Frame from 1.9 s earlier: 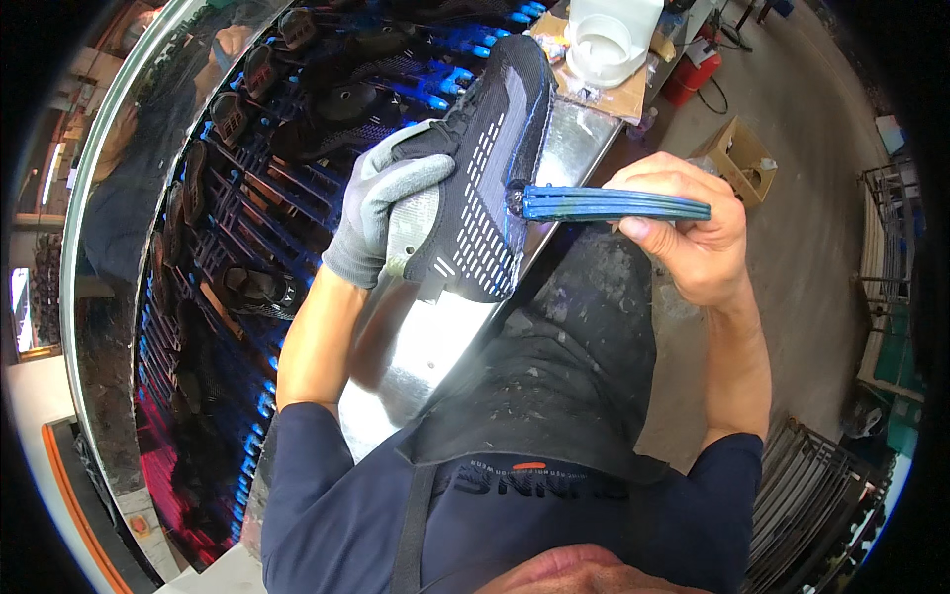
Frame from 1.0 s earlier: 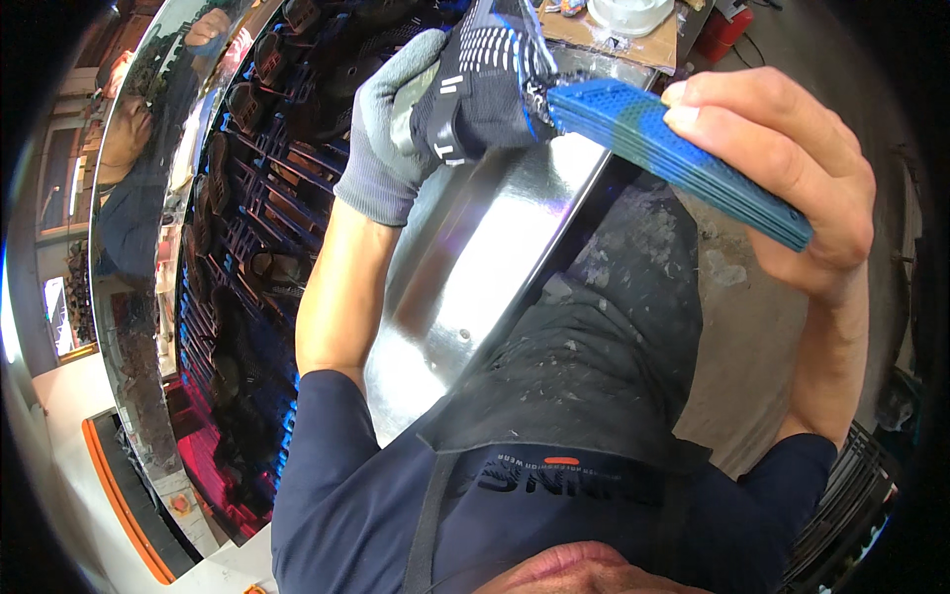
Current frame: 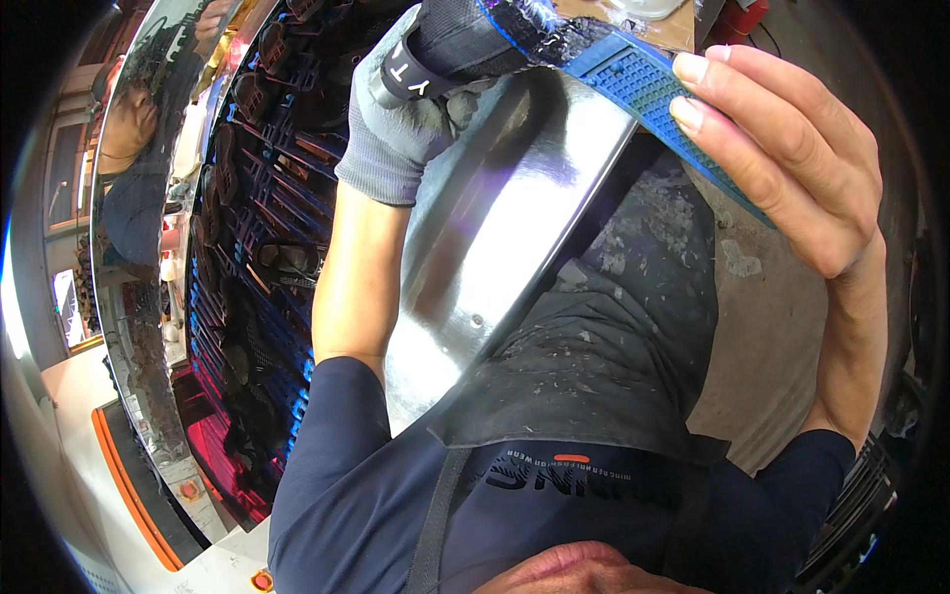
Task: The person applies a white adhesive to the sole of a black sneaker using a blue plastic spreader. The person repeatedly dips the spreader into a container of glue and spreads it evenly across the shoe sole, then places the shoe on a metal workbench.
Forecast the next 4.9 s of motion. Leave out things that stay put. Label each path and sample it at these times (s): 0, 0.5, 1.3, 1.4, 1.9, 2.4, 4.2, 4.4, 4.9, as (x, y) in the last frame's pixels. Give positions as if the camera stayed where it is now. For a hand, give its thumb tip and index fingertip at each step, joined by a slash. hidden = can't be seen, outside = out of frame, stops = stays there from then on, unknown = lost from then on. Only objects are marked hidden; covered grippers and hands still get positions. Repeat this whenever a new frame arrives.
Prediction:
black knit sneaker: (472, 37) (499, 70) (422, 156) (361, 165) hidden hidden hidden hidden hidden
blue plastic glue brush: (653, 101) (706, 80) (649, 95) (635, 97) (611, 110) (599, 99) (564, 87) (554, 102) (548, 150)
left hand: (490, 77)/(477, 15) (406, 72)/(472, 46) (356, 179)/(399, 140) (312, 191)/(342, 148) (268, 160)/(253, 157) (283, 151)/(256, 145) (621, 223)/(622, 207) (589, 182)/(593, 149) (569, 185)/(588, 188)
right hand: (718, 137)/(694, 101) (729, 120)/(723, 85) (683, 113)/(659, 105) (666, 107)/(645, 104) (639, 120)/(623, 118) (627, 106)/(613, 108) (584, 114)/(568, 80) (582, 135)/(558, 98) (584, 198)/(559, 148)

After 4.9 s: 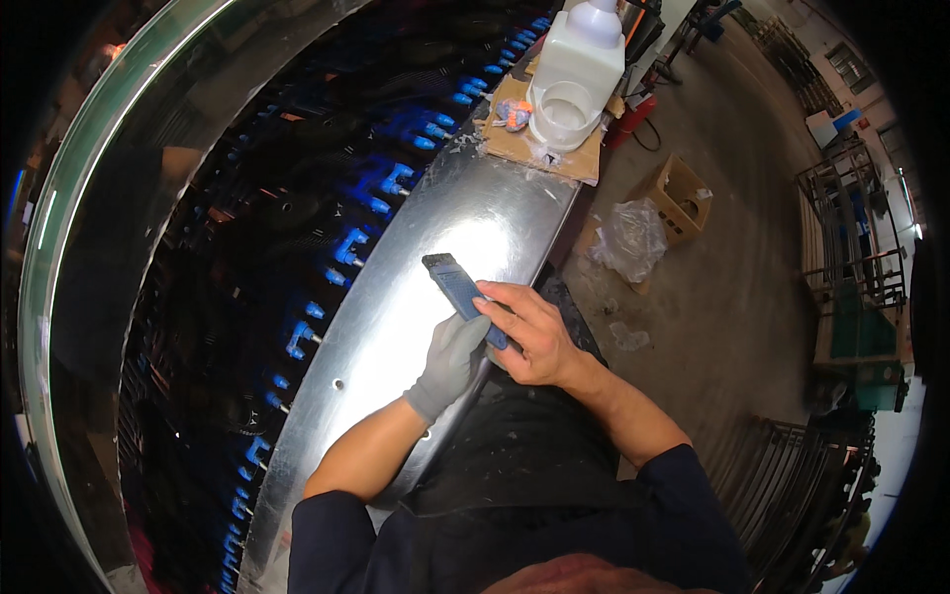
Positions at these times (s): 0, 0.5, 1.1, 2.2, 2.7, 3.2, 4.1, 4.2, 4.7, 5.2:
blue plastic glue brush: (465, 297) (459, 295) (463, 192) (483, 122) (483, 121) (481, 123) (505, 88) (513, 64) (534, 51) (532, 50)
glue-stained cardboard sheet: (543, 143) (543, 143) (543, 145) (550, 143) (551, 144) (548, 147) (555, 160) stops
left hand: (484, 326)/(498, 325) (473, 320)/(502, 317) (483, 206)/(498, 211) (498, 130)/(509, 138) (494, 125)/(513, 136) (494, 131)/(510, 143) (522, 117)/(524, 127) (530, 87)/(531, 98) (552, 89)/(554, 72) (545, 83)/(552, 72)
right hand: (499, 337)/(480, 299) (530, 305)/(523, 287) (590, 158)/(585, 175) (586, 156)/(575, 169) (584, 147)/(578, 161) (585, 148)/(581, 168) (632, 46)/(631, 46) (625, 41)/(617, 37) (609, 34)/(590, 32) (612, 32)/(589, 29)

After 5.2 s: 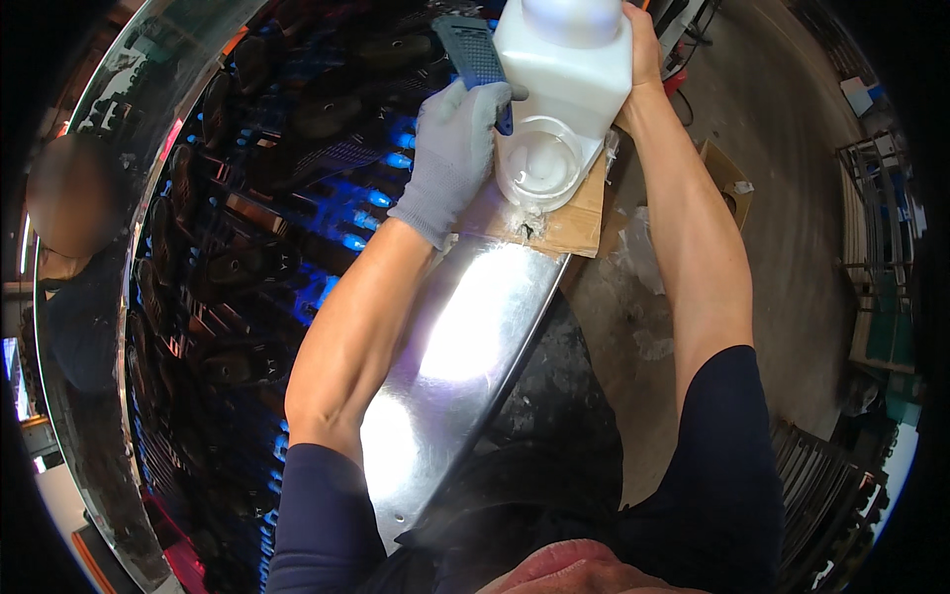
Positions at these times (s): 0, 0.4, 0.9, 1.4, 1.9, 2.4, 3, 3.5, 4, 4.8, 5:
black knit sneaker: hidden hidden hidden (225, 394) (225, 394) (225, 394) (233, 281) (267, 318) (358, 447) (283, 428) (336, 444)
blue plastic glue brush: (477, 62) (474, 69) (455, 236) (441, 372) (428, 383) (496, 323) (509, 311) (506, 355) (546, 371) (556, 338) (570, 343)
white plastic glue dispenser: (561, 92) (556, 96) (555, 124) stops
glue-stained cardboard sheet: (540, 217) (536, 218) (521, 223) stops
left hand: (505, 116)/(516, 94) (497, 114)/(513, 109) (480, 283)/(495, 276) (471, 430)/(461, 395) (464, 449)/(435, 420) (405, 446)/(366, 401) (228, 244)/(205, 268) (247, 344)/(223, 329) (310, 533)/(316, 496) (340, 493)/(237, 420) (406, 503)/(268, 473)
right hand: (615, 4)/(577, 2) (614, 14)/(580, 16) (540, 258)/(520, 233) (470, 396)/(447, 378) (448, 416)/(450, 371) (539, 337)/(504, 336) (557, 318)/(511, 318) (540, 356)/(499, 355) (584, 378)/(543, 353) (563, 350)/(548, 337) (584, 353)/(567, 339)

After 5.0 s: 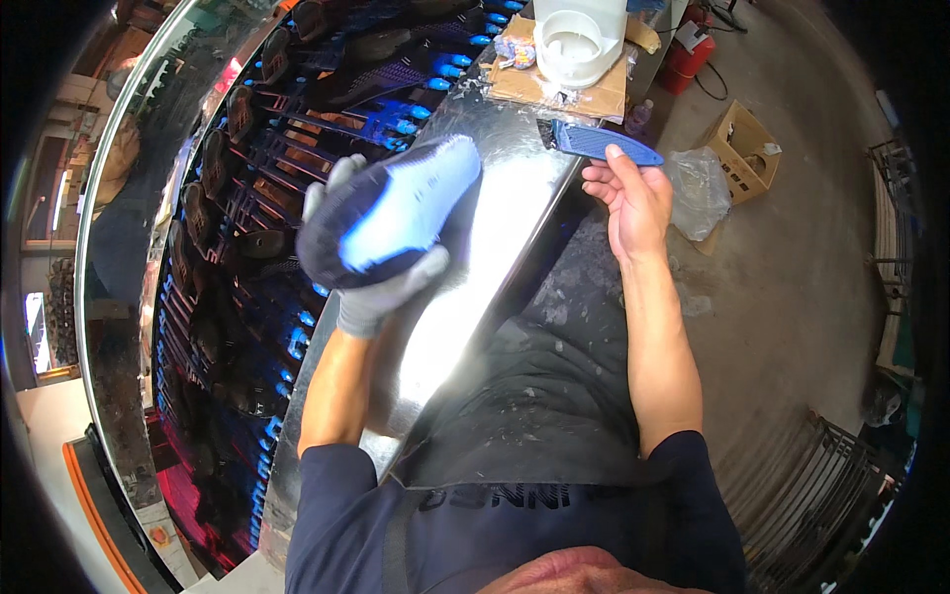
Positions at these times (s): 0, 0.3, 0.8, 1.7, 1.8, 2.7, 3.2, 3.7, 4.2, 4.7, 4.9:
black knit sneaker: (389, 211) (437, 253) (442, 239) (456, 239) (450, 240) (427, 240) (428, 246) (430, 241) (432, 245) (434, 241) (438, 234)
blue plastic glue brush: (601, 144) (600, 137) (572, 140) (610, 37) (615, 39) (544, 168) (546, 150) (539, 169) (548, 158) (544, 158) (534, 175)
left hand: (444, 263)/(327, 178) (465, 309)/(442, 236) (462, 304)/(392, 242) (459, 308)/(410, 224) (459, 308)/(411, 220) (429, 312)/(392, 253) (381, 278)/(382, 245) (418, 298)/(393, 241) (387, 265)/(389, 236) (390, 272)/(388, 240) (400, 278)/(390, 234)
right hand: (613, 148)/(600, 146) (619, 141)/(605, 139) (588, 147)/(572, 143) (611, 27)/(621, 42) (620, 28)/(628, 42) (557, 173)/(545, 167) (553, 158)/(551, 152) (549, 181)/(542, 177) (562, 160)/(557, 158) (553, 170)/(548, 161) (543, 187)/(540, 171)

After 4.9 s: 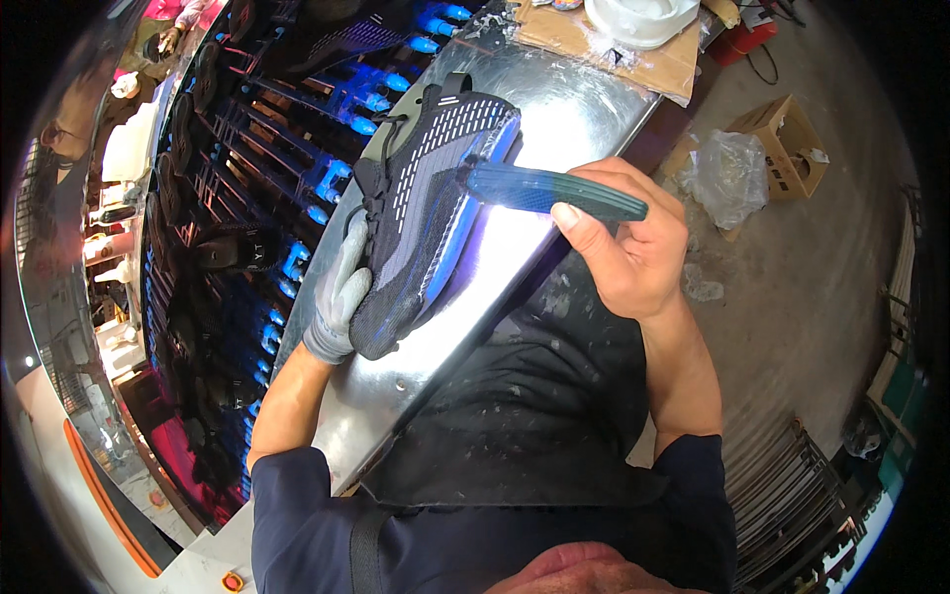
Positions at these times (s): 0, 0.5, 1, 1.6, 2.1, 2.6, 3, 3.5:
black knit sneaker: (427, 211) (428, 215) (437, 218) (442, 214) (437, 213) (438, 212) (458, 192) (493, 171)
blue plastic glue brush: (552, 190) (513, 260) (550, 205) (575, 199) (556, 293) (607, 336) (646, 279) (681, 333)
left hand: (373, 285)/(365, 221) (407, 311)/(369, 220) (455, 294)/(390, 220) (441, 296)/(403, 223) (432, 295)/(414, 213) (458, 287)/(430, 176) (477, 271)/(454, 133) (494, 239)/(495, 107)
right hand: (563, 210)/(563, 184) (525, 278)/(523, 254) (579, 229)/(556, 212) (595, 206)/(577, 203) (577, 312)/(569, 289) (627, 363)/(639, 319) (671, 316)/(659, 277) (682, 361)/(713, 331)

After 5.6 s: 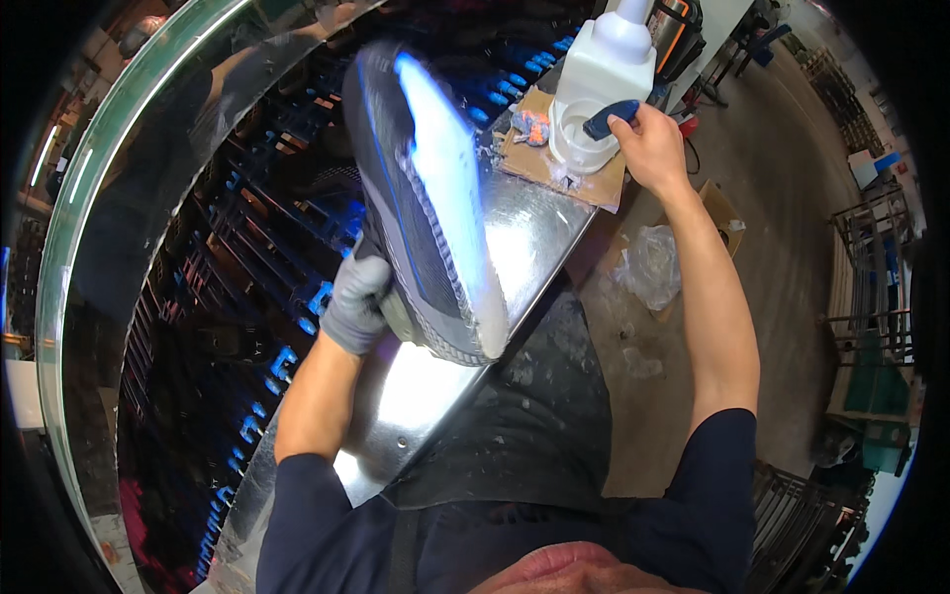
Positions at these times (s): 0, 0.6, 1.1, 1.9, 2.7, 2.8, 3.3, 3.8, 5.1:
black knit sneaker: (423, 208) (454, 276) (460, 289) (457, 290) (457, 286) (456, 286) (457, 281) (459, 276) (468, 267)
blue plastic glue brush: (612, 119) (625, 138) (600, 212) (591, 228) (591, 202) (591, 209) (578, 270) (570, 244) (534, 316)
left hand: (381, 258)/(412, 199) (407, 285)/(433, 255) (408, 300)/(441, 261) (407, 297)/(444, 262) (408, 294)/(446, 261) (407, 294)/(445, 264) (408, 286)/(446, 253) (413, 275)/(447, 247) (432, 265)/(467, 234)
right hand: (612, 118)/(621, 121) (641, 137)/(632, 143) (628, 213)/(605, 203) (604, 240)/(594, 228) (604, 212)/(594, 205) (606, 221)/(593, 213) (582, 282)/(587, 259) (576, 258)/(570, 238) (552, 332)/(550, 300)

